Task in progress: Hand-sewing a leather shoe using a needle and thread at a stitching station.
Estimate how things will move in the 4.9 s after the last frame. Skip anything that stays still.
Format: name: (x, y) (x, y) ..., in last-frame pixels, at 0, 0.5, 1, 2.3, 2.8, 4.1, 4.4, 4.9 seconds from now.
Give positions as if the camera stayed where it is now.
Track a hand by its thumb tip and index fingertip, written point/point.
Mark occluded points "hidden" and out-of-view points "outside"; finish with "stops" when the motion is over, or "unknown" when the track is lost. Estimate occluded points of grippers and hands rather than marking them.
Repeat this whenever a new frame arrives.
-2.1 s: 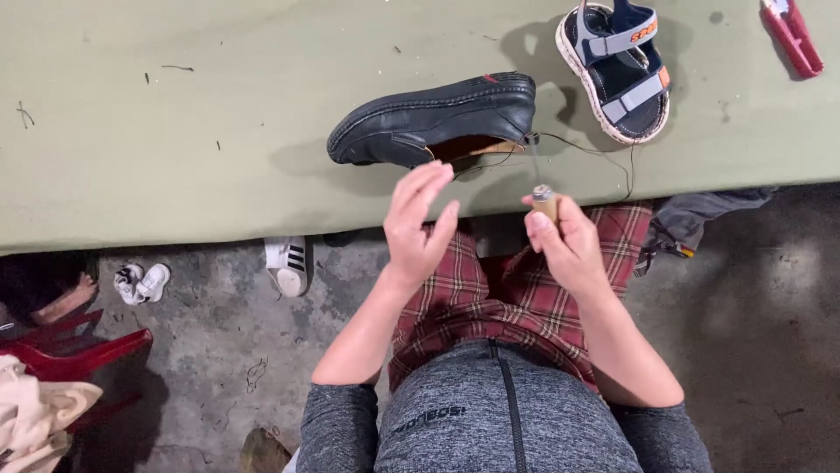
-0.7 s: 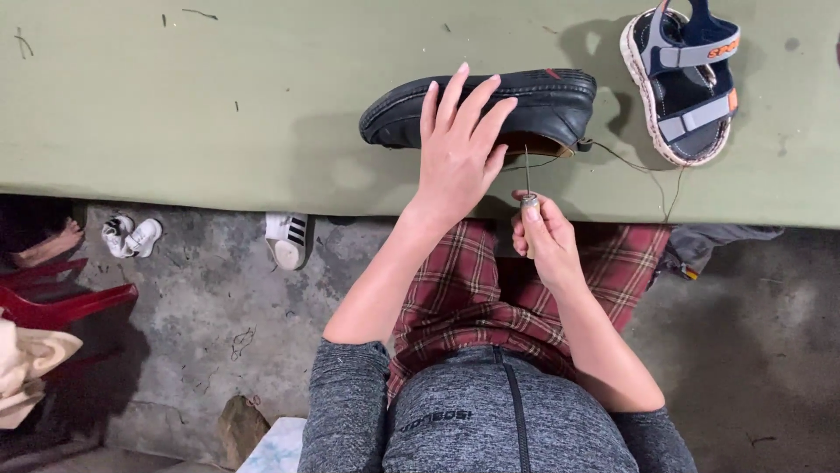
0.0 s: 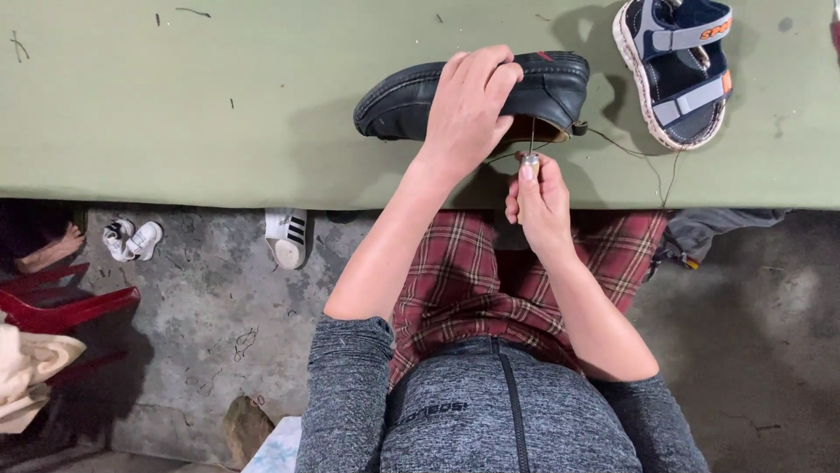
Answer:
wooden-handled sewing awl: (530, 167) (536, 157) (537, 162) (543, 140) (552, 125) (540, 119) (543, 112) (540, 146)
left hand: (490, 100)/(511, 74) (489, 98)/(517, 78) (499, 91)/(522, 87) (499, 85)/(526, 70) (502, 73)/(527, 64) (502, 71)/(524, 65) (506, 82)/(530, 74) (502, 108)/(527, 99)
right hand: (525, 165)/(518, 164) (527, 160)/(529, 151) (526, 164)/(545, 145) (534, 142)/(542, 124) (543, 124)/(561, 104) (534, 110)/(533, 133) (541, 107)/(539, 124) (529, 156)/(540, 137)

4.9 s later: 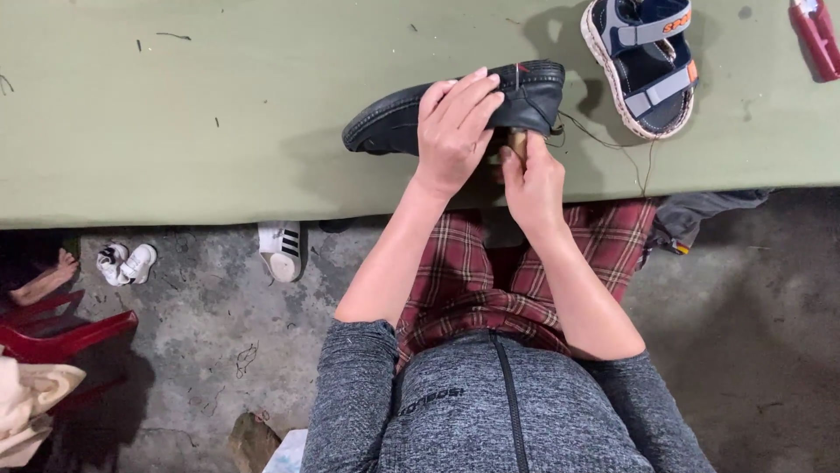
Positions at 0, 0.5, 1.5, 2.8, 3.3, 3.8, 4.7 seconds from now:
wooden-handled sewing awl: (517, 141) (516, 142) (504, 157) (511, 155) stops
brown sewing thread: (614, 146) (614, 146) (643, 152) (514, 85) (538, 103) (533, 84) (524, 48)
left hand: (476, 106)/(499, 96) (475, 100)/(498, 93) (514, 118)/(506, 90) (497, 32)/(502, 39) (502, 57)/(513, 47) (495, 59)/(517, 29) (516, 67)/(529, 68)
right hand: (508, 151)/(517, 132) (507, 151)/(520, 132) (638, 76)/(632, 83) unknown

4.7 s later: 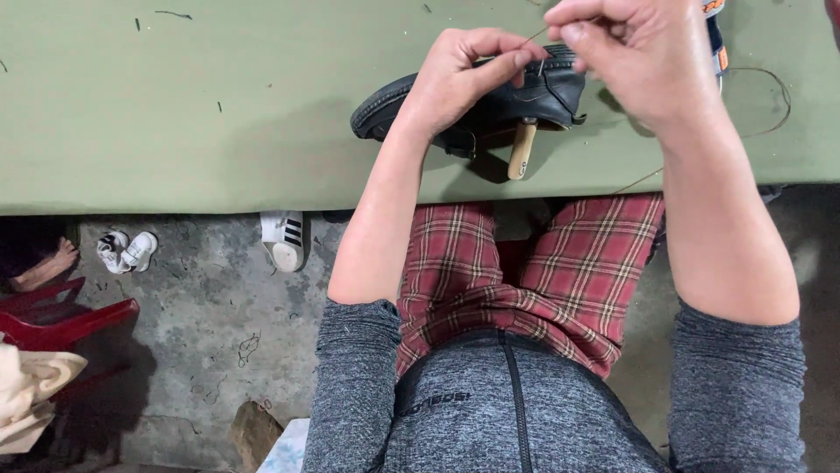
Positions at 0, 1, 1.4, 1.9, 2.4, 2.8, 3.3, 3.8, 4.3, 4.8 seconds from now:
brown sewing thread: (538, 34) (598, 58) (559, 46) (594, 48) (581, 36) (578, 33) (552, 53) (554, 44) (553, 46) (553, 51)
left hand: (530, 55)/(543, 56) (523, 57)/(541, 38) (536, 80)/(553, 50) (536, 67)/(554, 40) (541, 73)/(552, 52) (536, 60)/(549, 58) (536, 56)/(555, 42) (531, 49)/(545, 41) (528, 47)/(535, 48) (528, 53)/(532, 53)
right hand: (563, 23)/(551, 16) (623, 48)/(623, 50) (569, 19)/(571, 32) (626, 36)/(623, 32) (601, 25)/(605, 30) (614, 15)/(619, 19) (551, 67)/(552, 26) (572, 42)/(571, 46) (579, 49)/(578, 45) (581, 60)/(582, 75)

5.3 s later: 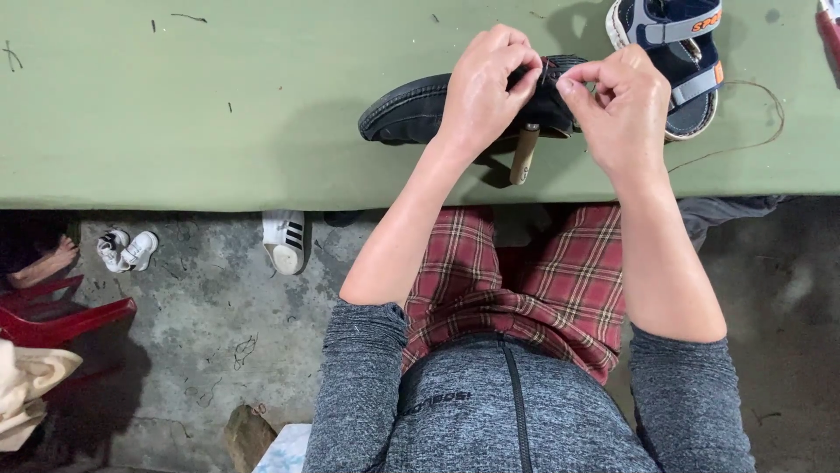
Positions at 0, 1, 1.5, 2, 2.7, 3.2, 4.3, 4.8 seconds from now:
left hand: (533, 70)/(533, 73) (538, 82)/(548, 62) (538, 64)/(535, 66) (533, 65)/(529, 68) (528, 73)/(528, 75) stops
right hand: (568, 82)/(568, 82) (555, 69)/(556, 68) (564, 53)/(561, 48) (568, 54)/(564, 55) (556, 74)/(555, 68) (551, 45)/(550, 50) (542, 45)/(542, 51) (562, 66)/(564, 66)

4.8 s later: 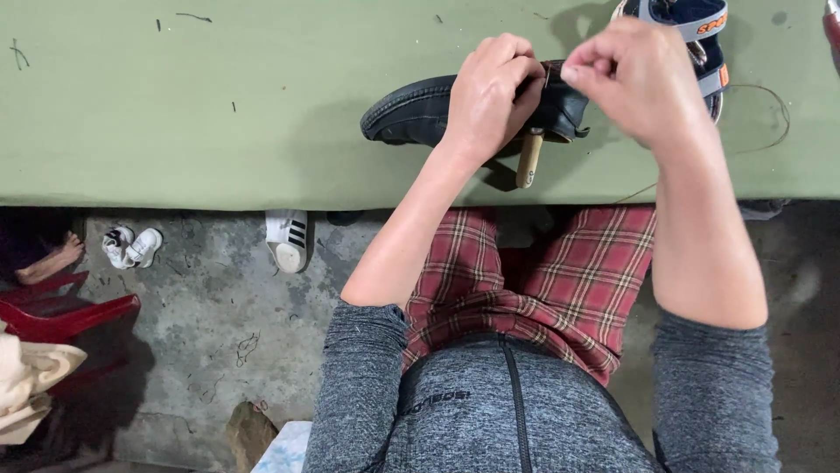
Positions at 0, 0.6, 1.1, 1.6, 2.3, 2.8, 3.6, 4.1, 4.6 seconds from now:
brown sewing thread: (554, 70) (545, 92) (556, 105) (552, 100) (547, 95) (573, 42) (558, 55) (550, 56) (555, 68)
left hand: (536, 72)/(534, 78) (528, 70)/(528, 78) (546, 73)/(539, 72) (542, 67)/(545, 75) (537, 51)/(507, 67) (554, 54)/(588, 26) (551, 66)/(576, 31) (518, 57)/(531, 56) (526, 58)/(527, 72)
right hand: (566, 67)/(569, 67) (549, 107)/(552, 104) (536, 154)/(550, 156) (525, 150)/(549, 168) (551, 135)/(553, 138) (582, 28)/(582, 30) (564, 57)/(564, 54) (573, 51)/(573, 44) (577, 70)/(574, 68)

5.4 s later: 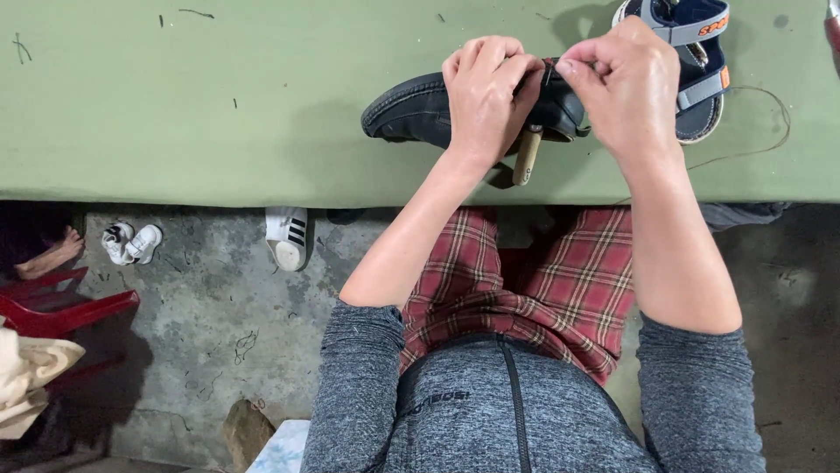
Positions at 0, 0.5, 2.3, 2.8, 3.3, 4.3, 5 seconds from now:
brown sewing thread: (553, 63) (538, 68) (669, 37) (669, 37) (669, 37) (551, 63) (568, 68)
right hand: (566, 61)/(565, 60) (543, 61)/(552, 63) unknown

